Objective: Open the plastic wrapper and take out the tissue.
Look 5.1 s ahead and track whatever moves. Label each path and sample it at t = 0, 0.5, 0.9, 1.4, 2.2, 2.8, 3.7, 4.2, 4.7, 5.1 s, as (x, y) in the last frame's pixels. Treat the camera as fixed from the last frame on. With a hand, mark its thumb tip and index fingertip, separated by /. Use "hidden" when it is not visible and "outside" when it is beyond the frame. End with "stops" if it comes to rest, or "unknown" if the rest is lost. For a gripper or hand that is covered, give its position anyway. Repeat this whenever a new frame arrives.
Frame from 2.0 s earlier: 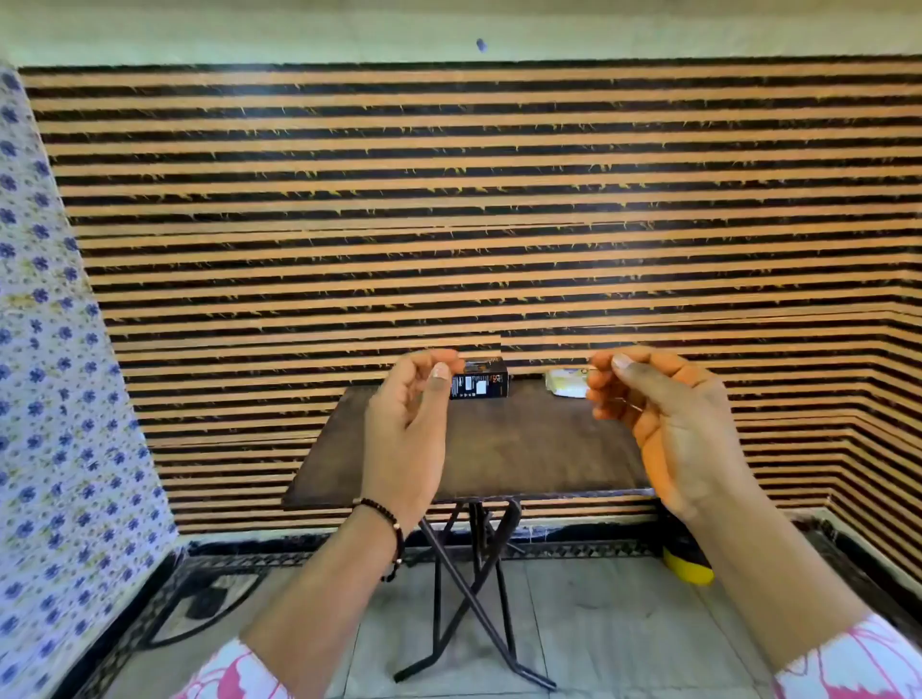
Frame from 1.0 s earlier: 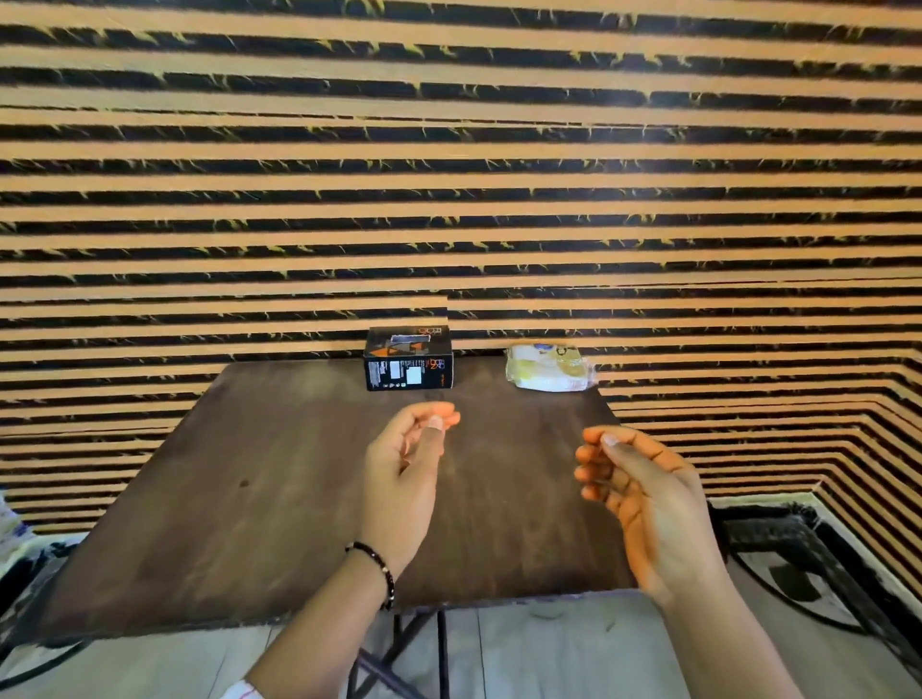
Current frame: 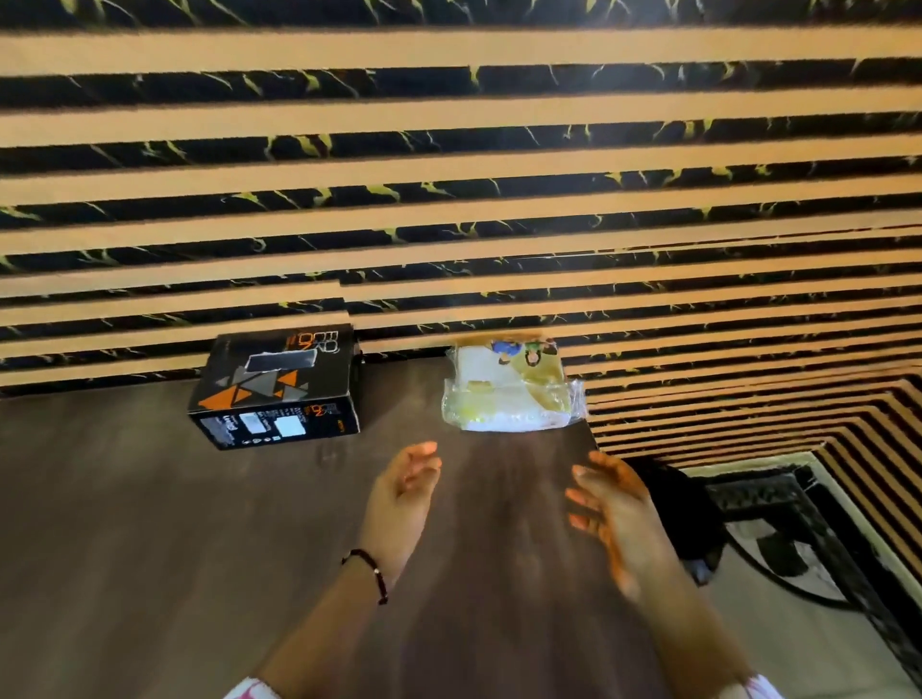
clear and yellow printed plastic wrapper: (509, 385) (511, 382) (511, 407) (453, 582) (426, 604) (423, 605) (423, 613) (434, 627) (432, 627) (431, 637)
left hand: (437, 464)/(445, 450) (451, 409)/(450, 405) (440, 440)/(446, 436) (356, 669)/(354, 666) outside/(403, 584) outside/(406, 585) outside/(405, 593) (440, 681)/(436, 574) (448, 687)/(429, 573) (446, 684)/(429, 580)
right hand: (572, 472)/(580, 450) (570, 409)/(578, 395) (570, 445)/(574, 431) (542, 652)/(541, 640) (427, 623)/(430, 585) (425, 620)/(434, 602) (439, 646)/(429, 641) (452, 638)/(460, 630) (452, 632)/(454, 621) (448, 636)/(435, 651)

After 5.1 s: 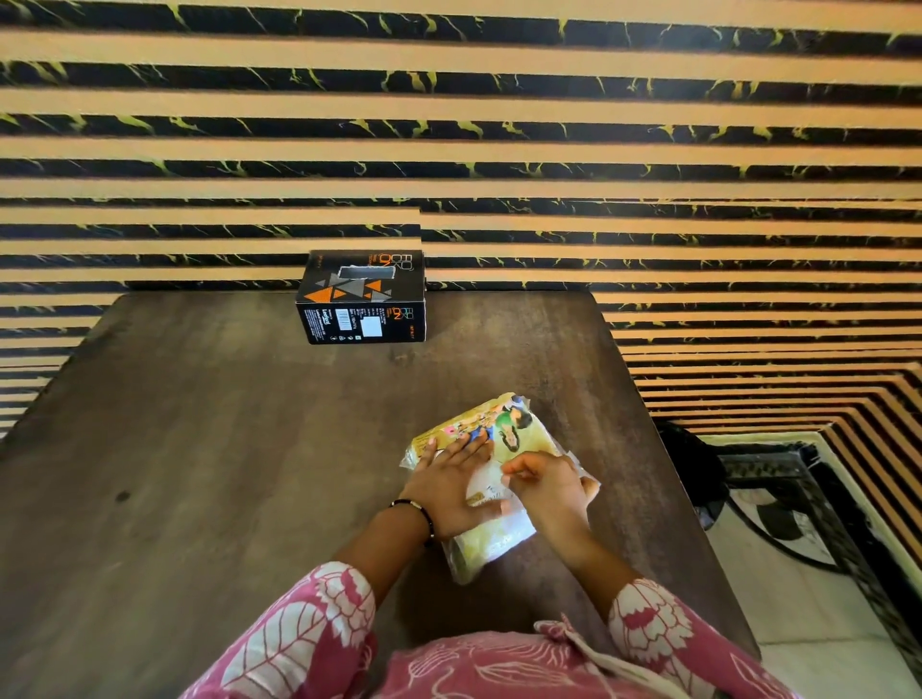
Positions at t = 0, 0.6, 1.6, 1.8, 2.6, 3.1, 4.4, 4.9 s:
clear and yellow printed plastic wrapper: (491, 478) (475, 451) (468, 424) (480, 441) (497, 474) (469, 481) (439, 471) (403, 463)
stack of white tissues with orange border: hidden hidden hidden (482, 451) (488, 485) (493, 483) (606, 442) (605, 459)
left hand: (508, 499)/(491, 438) (459, 434)/(443, 400) (513, 446)/(506, 451) (552, 486)/(535, 496) (448, 479)/(409, 440) (376, 471)/(378, 483) (447, 496)/(417, 451) (446, 509)/(422, 467)
right hand: (508, 472)/(500, 477) (590, 525)/(576, 495) (527, 492)/(517, 483) (531, 487)/(516, 481) (484, 483)/(488, 468) (518, 501)/(519, 471) (628, 472)/(627, 443) (591, 481)/(602, 468)

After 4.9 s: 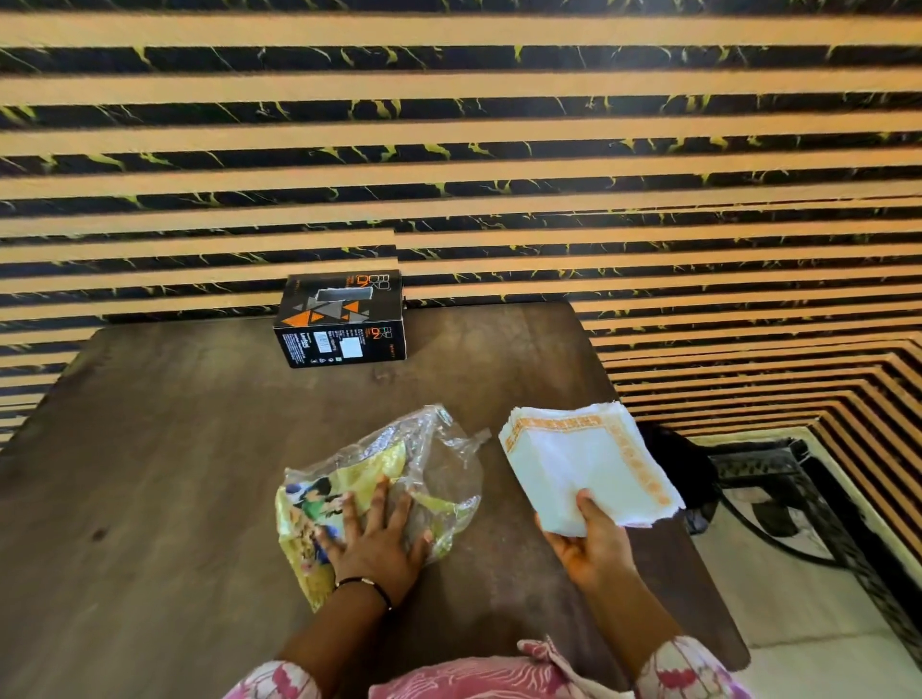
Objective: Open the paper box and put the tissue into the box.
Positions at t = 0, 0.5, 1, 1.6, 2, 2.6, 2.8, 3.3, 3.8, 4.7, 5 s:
clear and yellow printed plastic wrapper: (386, 483) (373, 496) (337, 506) (153, 508) (143, 508) (87, 536) stops
stack of white tissues with orange border: (588, 467) (561, 473) stops
black and orange paper box: (340, 317) (340, 317) (340, 317) (340, 317) (340, 317) (340, 317) (340, 317) (351, 318) (348, 324) (337, 456) (334, 464)
left hand: (429, 528)/(405, 486) (422, 514)/(389, 481) (344, 579)/(335, 560) (98, 583)/(100, 542) (100, 577)/(75, 549) (281, 406)/(254, 367) (299, 365)/(266, 329) (310, 360)/(298, 338) (328, 370)/(318, 347) (308, 426)/(299, 392) (344, 434)/(328, 391)
right hand: (572, 491)/(584, 477) (489, 535)/(484, 548) (386, 582)/(379, 518) (155, 572)/(158, 517) (146, 547)/(131, 517) (359, 394)/(368, 371) (372, 346)/(396, 320) (377, 348)/(395, 326) (393, 304)/(393, 306) (426, 461)/(426, 440) (416, 458)/(410, 442)

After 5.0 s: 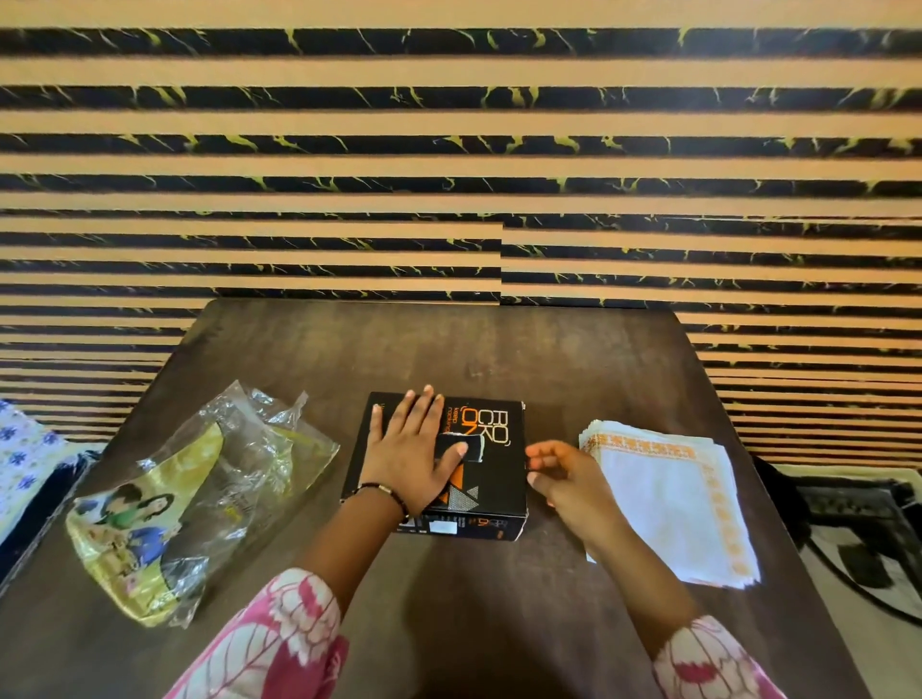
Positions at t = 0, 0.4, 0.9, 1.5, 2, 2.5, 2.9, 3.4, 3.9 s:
black and orange paper box: (438, 464) (423, 482) (426, 483) (419, 487) (419, 488) (417, 484) (409, 491) stops
left hand: (461, 440)/(438, 391) (453, 458)/(428, 405) (453, 457)/(430, 406) (433, 464)/(418, 412) (426, 464)/(415, 409) (423, 462)/(407, 409) (503, 506)/(477, 419) (497, 565)/(479, 448) (499, 567)/(478, 466)
right hand: (528, 472)/(522, 455) (521, 501)/(518, 489) (519, 501)/(522, 500) (545, 514)/(534, 459) (512, 551)/(517, 508) (555, 594)/(529, 592) (510, 619)/(465, 604) (506, 535)/(488, 532) (494, 458)/(470, 429)

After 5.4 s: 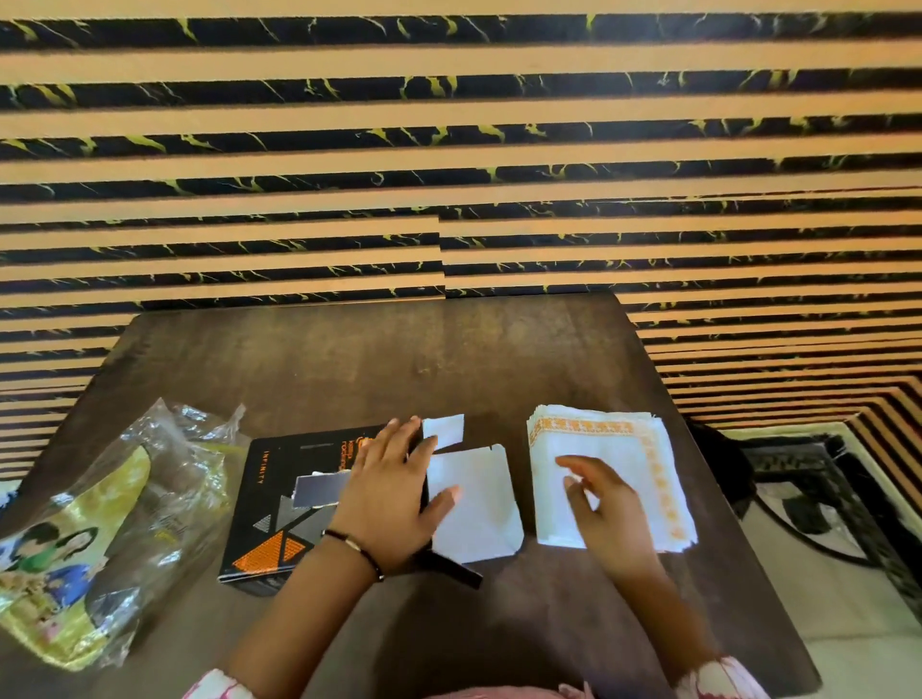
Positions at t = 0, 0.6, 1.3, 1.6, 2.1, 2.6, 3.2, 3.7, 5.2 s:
stack of white tissues with orange border: (612, 473) (601, 475) (609, 480) (604, 452) (622, 467) (661, 489) (634, 479) (535, 456) (497, 477)
left hand: (464, 488)/(440, 430) (592, 494)/(531, 446) (610, 473)/(590, 460) (590, 447)/(573, 439) (565, 453)/(602, 474) (607, 439)/(623, 460) (599, 471)/(578, 430) (418, 436)/(403, 412) (419, 462)/(404, 422)
right hand: (563, 480)/(563, 457) (630, 494)/(651, 473) (644, 499)/(652, 473) (687, 480)/(692, 504) (651, 491)/(641, 477) (724, 522)/(685, 470) (687, 501)/(653, 470) (579, 472)/(558, 448) (523, 473)/(515, 440)

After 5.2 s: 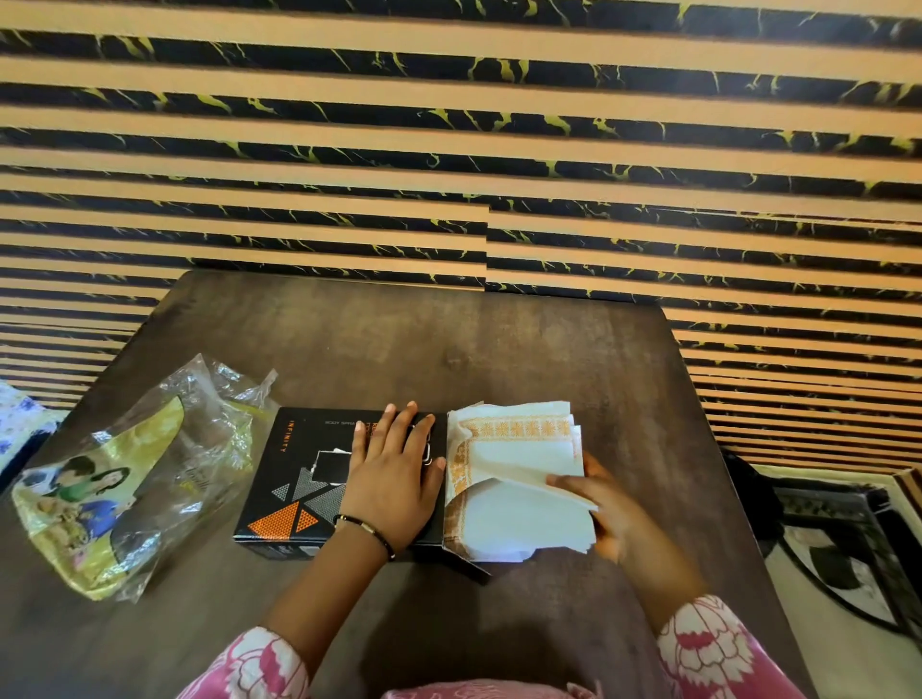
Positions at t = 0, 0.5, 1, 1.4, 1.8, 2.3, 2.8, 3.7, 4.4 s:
left hand: (440, 454)/(429, 411) (464, 484)/(434, 405) (461, 477)/(434, 407) stops
right hand: (544, 481)/(539, 446) (528, 494)/(550, 441) (542, 494)/(546, 449) (536, 483)/(527, 483) (545, 485)/(536, 445) (537, 514)/(531, 473) (533, 505)/(529, 472) (516, 489)/(514, 467) (578, 443)/(495, 450)

